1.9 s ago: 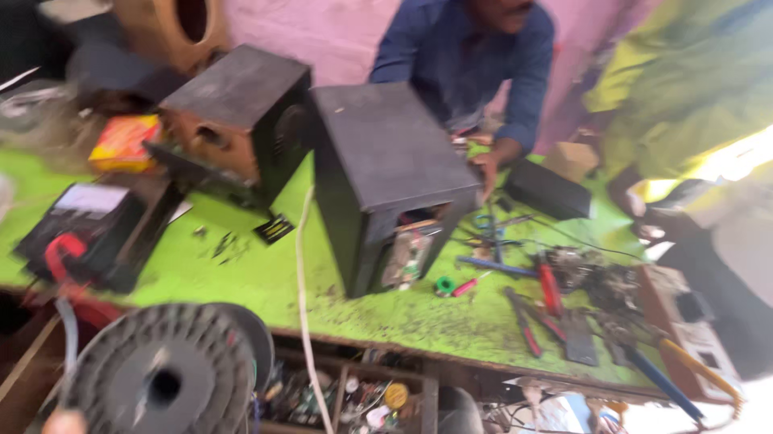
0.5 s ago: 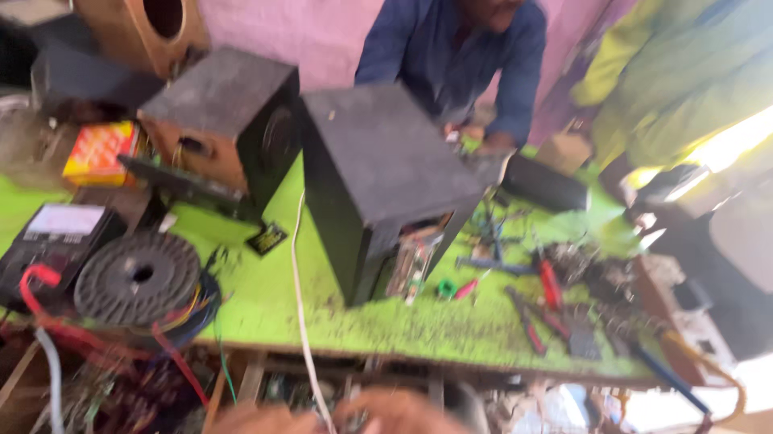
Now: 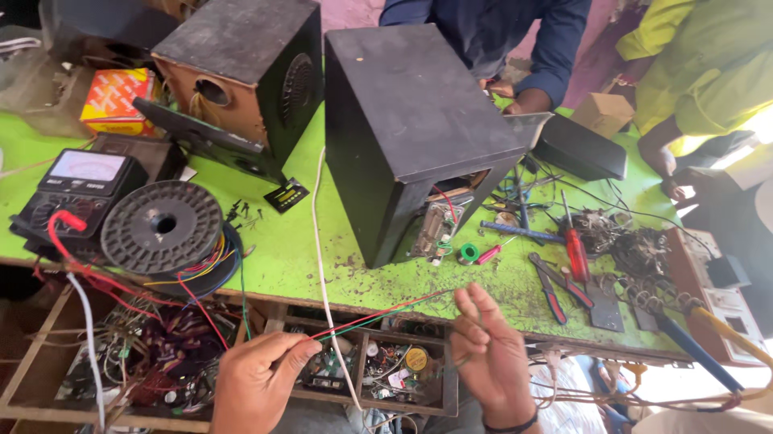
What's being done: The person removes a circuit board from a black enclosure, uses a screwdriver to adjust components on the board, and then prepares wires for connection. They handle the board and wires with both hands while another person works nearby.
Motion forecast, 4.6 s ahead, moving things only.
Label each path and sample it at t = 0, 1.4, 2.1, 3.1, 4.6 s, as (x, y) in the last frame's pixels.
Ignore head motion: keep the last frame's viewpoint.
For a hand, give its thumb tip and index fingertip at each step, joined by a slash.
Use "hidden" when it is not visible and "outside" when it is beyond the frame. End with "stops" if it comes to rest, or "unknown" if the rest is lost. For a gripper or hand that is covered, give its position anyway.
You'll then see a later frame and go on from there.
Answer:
bunch of thin red, green and black wires: (368, 318) (358, 342) (387, 341) (384, 360) (364, 345)
left hand: (312, 345)/(305, 336) (333, 350)/(334, 344) (377, 355)/(373, 342) (380, 375)/(386, 371) (353, 351)/(359, 343)
right hand: (489, 307)/(476, 286) (378, 347)/(369, 328) (373, 362)/(367, 363) (390, 347)/(381, 345) (368, 367)/(374, 364)

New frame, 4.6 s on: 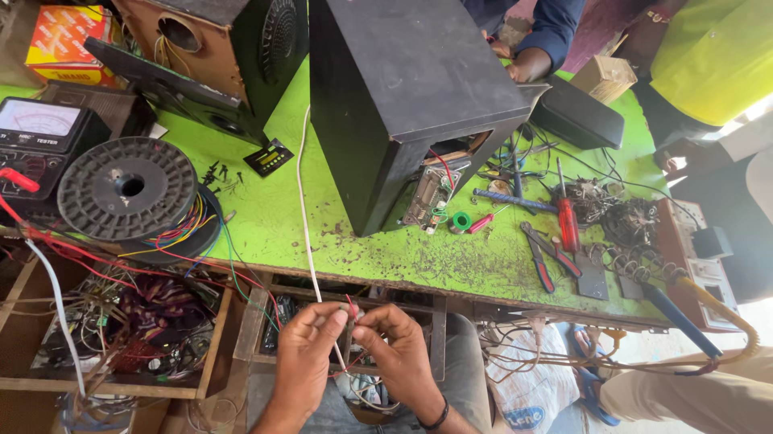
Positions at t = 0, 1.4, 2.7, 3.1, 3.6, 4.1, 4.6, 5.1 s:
bunch of thin red, green and black wires: (351, 312) (356, 324) hidden hidden (375, 294) (371, 289) (371, 291) (398, 291)
left hand: (340, 318)/(347, 310) (361, 332)/(363, 325) (350, 310)/(348, 308) (361, 307)/(360, 306) (354, 312)/(360, 302) (336, 313)/(336, 302) (337, 311)/(336, 313) (387, 309)/(372, 263)
right hand: (356, 333)/(362, 331) (365, 326)/(363, 321) (356, 311)/(357, 304) (365, 308)/(369, 305) (403, 276)/(399, 283) (419, 261)/(413, 269) (418, 264)/(413, 270) (442, 265)/(434, 272)

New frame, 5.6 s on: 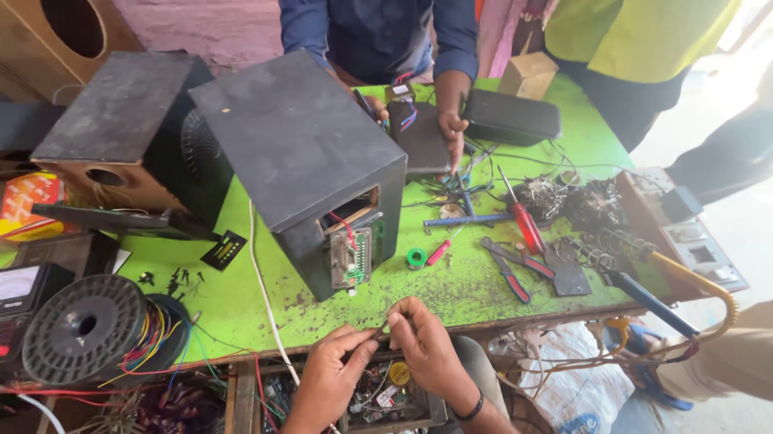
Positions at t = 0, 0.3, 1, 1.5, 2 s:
bunch of thin red, green and black wires: (382, 329) (372, 315) (342, 339) (346, 348) (331, 363)
blue-handled wire cutter: (367, 106) (367, 106) (367, 106) (377, 100) (386, 93)
left hand: (375, 345)/(377, 332) (348, 339)/(348, 327) (323, 373)/(339, 356) (331, 379)/(347, 364) (323, 391)/(335, 376)
right hand: (395, 316)/(393, 322) (401, 291)/(398, 298) (457, 149)/(451, 157) (338, 78)/(341, 82) (366, 69)/(385, 59)

